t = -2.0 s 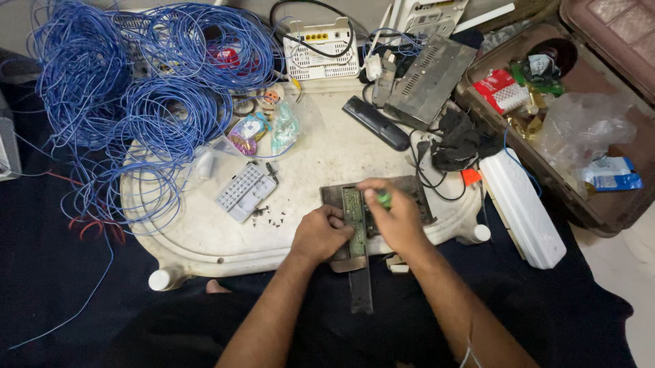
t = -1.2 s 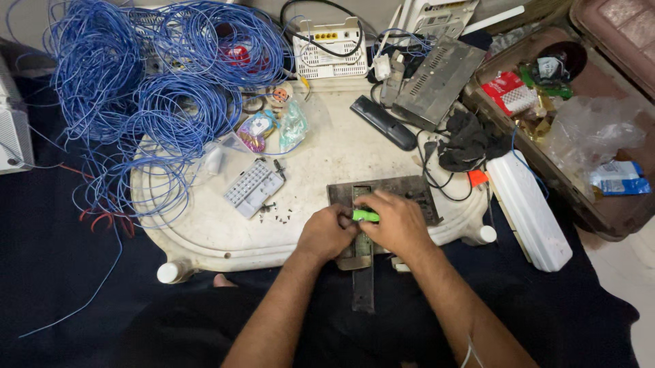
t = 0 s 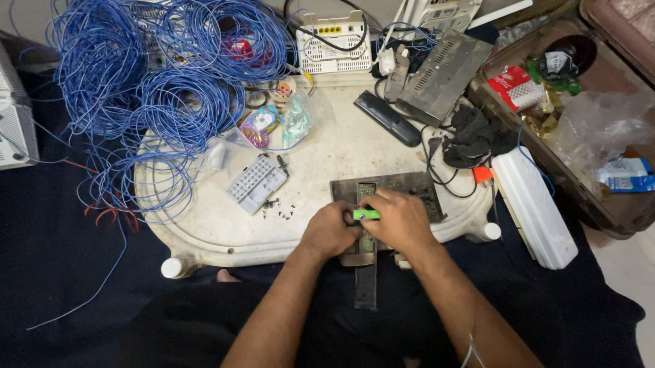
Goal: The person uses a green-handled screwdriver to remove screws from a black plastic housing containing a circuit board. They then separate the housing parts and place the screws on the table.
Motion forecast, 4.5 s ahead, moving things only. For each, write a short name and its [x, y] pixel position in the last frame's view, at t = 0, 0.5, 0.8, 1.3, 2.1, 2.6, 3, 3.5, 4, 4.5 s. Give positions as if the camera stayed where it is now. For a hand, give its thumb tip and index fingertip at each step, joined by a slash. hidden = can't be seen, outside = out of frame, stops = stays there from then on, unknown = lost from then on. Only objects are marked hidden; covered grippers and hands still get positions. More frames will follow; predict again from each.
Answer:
green-handled screwdriver: [366, 215] [369, 213] [359, 218] [364, 206] [370, 209] [379, 210] [368, 214] [393, 186] [364, 196] [292, 210]
narrow green circuit board: [365, 223] [366, 223] [366, 207] [365, 236] [367, 233] [366, 220] [368, 222] [367, 213] [359, 215] [359, 215]
left hand: [361, 231]/[351, 220] [362, 231]/[351, 222] [361, 230]/[356, 215] [357, 227]/[350, 219] [364, 233]/[356, 214] [366, 233]/[354, 215] [365, 234]/[355, 208] [357, 226]/[353, 195] [347, 200]/[347, 188] [265, 209]/[264, 198]
right hand: [364, 218]/[365, 203] [366, 219]/[363, 202] [361, 217]/[367, 212] [362, 212]/[372, 201] [365, 214]/[373, 201] [371, 217]/[366, 198] [365, 219]/[367, 203] [385, 192]/[390, 183] [348, 201]/[353, 191] [293, 214]/[298, 209]

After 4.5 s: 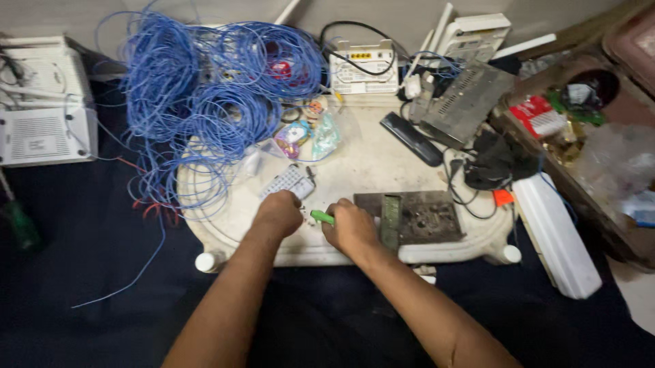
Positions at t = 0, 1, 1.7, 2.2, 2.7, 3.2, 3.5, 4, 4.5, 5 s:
green-handled screwdriver: [323, 218] [286, 200] [300, 180] [292, 183] [341, 187] [418, 211] [410, 212] stops
long black plastic housing panel: [389, 250] [389, 250] [389, 250] [389, 250] [389, 250] [389, 250] [391, 248] [389, 245] [397, 235] [401, 233]
narrow green circuit board: [390, 222] [390, 222] [390, 222] [390, 222] [390, 222] [390, 222] [393, 221] [391, 217] [387, 204] [380, 204]
white perforated plastic cover: [290, 185] [258, 220] [263, 206] stops
small black plastic button strip: [310, 174] [310, 174] [296, 173] [311, 174] [327, 175] stops
small black plastic button piece: hidden hidden hidden hidden [327, 198] [341, 214] [344, 217] [348, 225] stops
left hand: [298, 216]/[297, 206] [227, 224]/[227, 233] [275, 204]/[261, 192] [292, 208]/[288, 197] [327, 201]/[329, 188] [341, 223]/[339, 216] [364, 227]/[363, 210] [380, 269]/[384, 233] [385, 251]/[390, 214] [379, 250]/[390, 231]
right hand: [324, 221]/[328, 217] [284, 204]/[289, 202] [298, 186]/[301, 179] [302, 187]/[292, 175] [334, 195]/[339, 185] [407, 214]/[414, 204] [400, 215]/[404, 212] [395, 214]/[399, 214] [396, 210]/[400, 212] [391, 212]/[395, 223]

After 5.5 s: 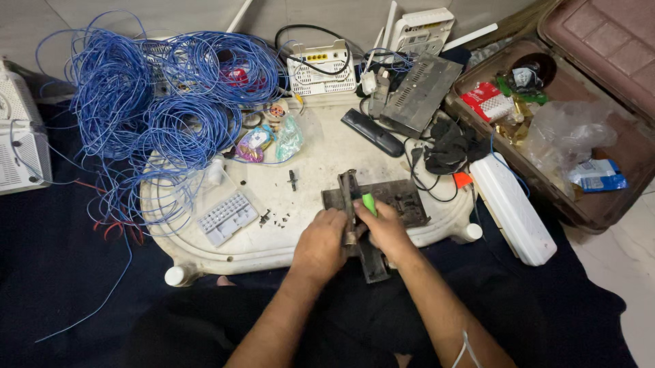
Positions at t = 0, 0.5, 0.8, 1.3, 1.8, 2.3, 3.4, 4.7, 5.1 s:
green-handled screwdriver: [369, 204] [361, 206] [338, 220] [377, 210] [374, 201] [373, 192] [311, 191] [297, 197] [297, 197]
long black plastic housing panel: [364, 229] [361, 229] [361, 218] [363, 229] [359, 221] [355, 206] [269, 225] [284, 228] [291, 226]
narrow green circuit board: [347, 202] [331, 215] [316, 219] [331, 227] [323, 215] hidden [289, 204] [292, 180] [292, 180]
left hand: [343, 240]/[345, 224] [341, 248]/[333, 209] [327, 215]/[326, 218] [339, 226]/[324, 220] [322, 207]/[305, 208] [347, 205]/[342, 200] [261, 220]/[258, 217] [276, 224]/[276, 223] [283, 223]/[285, 218]
right hand: [358, 208]/[353, 209] [342, 208]/[344, 212] [329, 222]/[332, 210] [358, 218]/[377, 217] [355, 214]/[369, 211] [351, 199]/[357, 197] [311, 201]/[316, 189] [306, 215]/[297, 210] [315, 232]/[309, 234]

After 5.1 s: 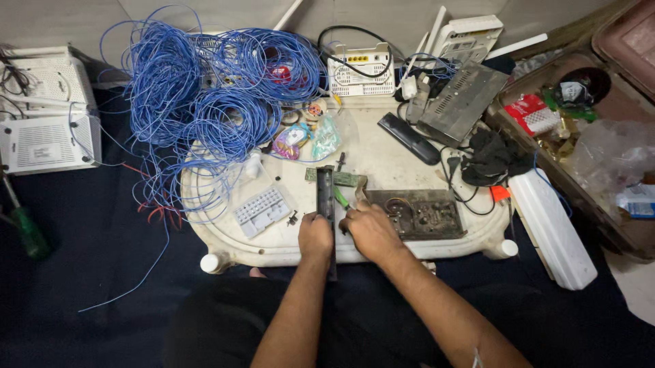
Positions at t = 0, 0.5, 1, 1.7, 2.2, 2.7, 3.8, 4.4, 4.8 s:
long black plastic housing panel: [325, 221] [349, 217] [355, 213] [360, 210] [360, 211] [362, 212] stops
small black plastic button piece: [344, 227] [366, 211] [370, 208] [371, 205] [369, 207] [371, 208] hidden hidden hidden
left hand: [318, 218]/[319, 213] [349, 217]/[344, 206] [357, 217]/[348, 201] [366, 213]/[356, 204] [371, 217]/[360, 206] [370, 217]/[361, 206] [371, 218]/[363, 200] [360, 219]/[358, 200] [361, 212]/[363, 203]
right hand: [350, 228]/[344, 230] [373, 213]/[367, 205] [376, 209]/[374, 205] [377, 206]/[376, 195] [379, 209]/[384, 210] [376, 208]/[382, 211] [373, 208]/[373, 202] [369, 215]/[370, 205] [373, 207]/[368, 204]

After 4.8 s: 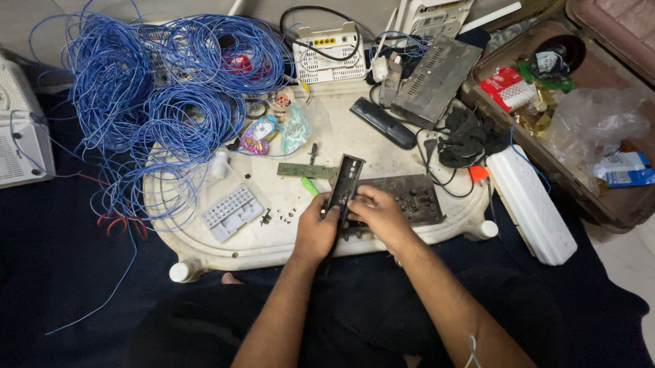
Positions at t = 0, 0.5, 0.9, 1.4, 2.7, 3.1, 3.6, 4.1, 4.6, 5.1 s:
left hand: [337, 208]/[339, 198] [343, 212]/[339, 198] [335, 203]/[326, 193] [333, 203]/[328, 197] [331, 203]/[327, 194] [335, 211]/[334, 198] [337, 211]/[338, 197] [338, 213]/[332, 195] [343, 209]/[335, 190] [333, 204]/[334, 189]

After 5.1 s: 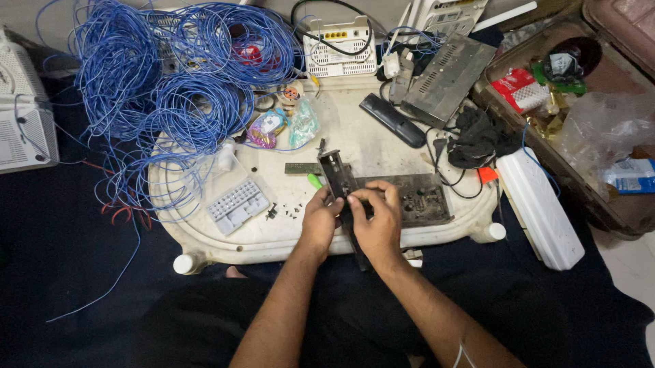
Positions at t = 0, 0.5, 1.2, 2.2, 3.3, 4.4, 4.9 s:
long black plastic housing panel: [347, 210] [348, 208] [348, 208] [355, 210] [353, 213] [343, 217] [319, 213]
left hand: [340, 199]/[341, 184] [340, 199]/[343, 187] [340, 198]/[342, 185] [345, 202]/[345, 185] [342, 205]/[343, 188] [339, 201]/[333, 191] [306, 194]/[306, 185]

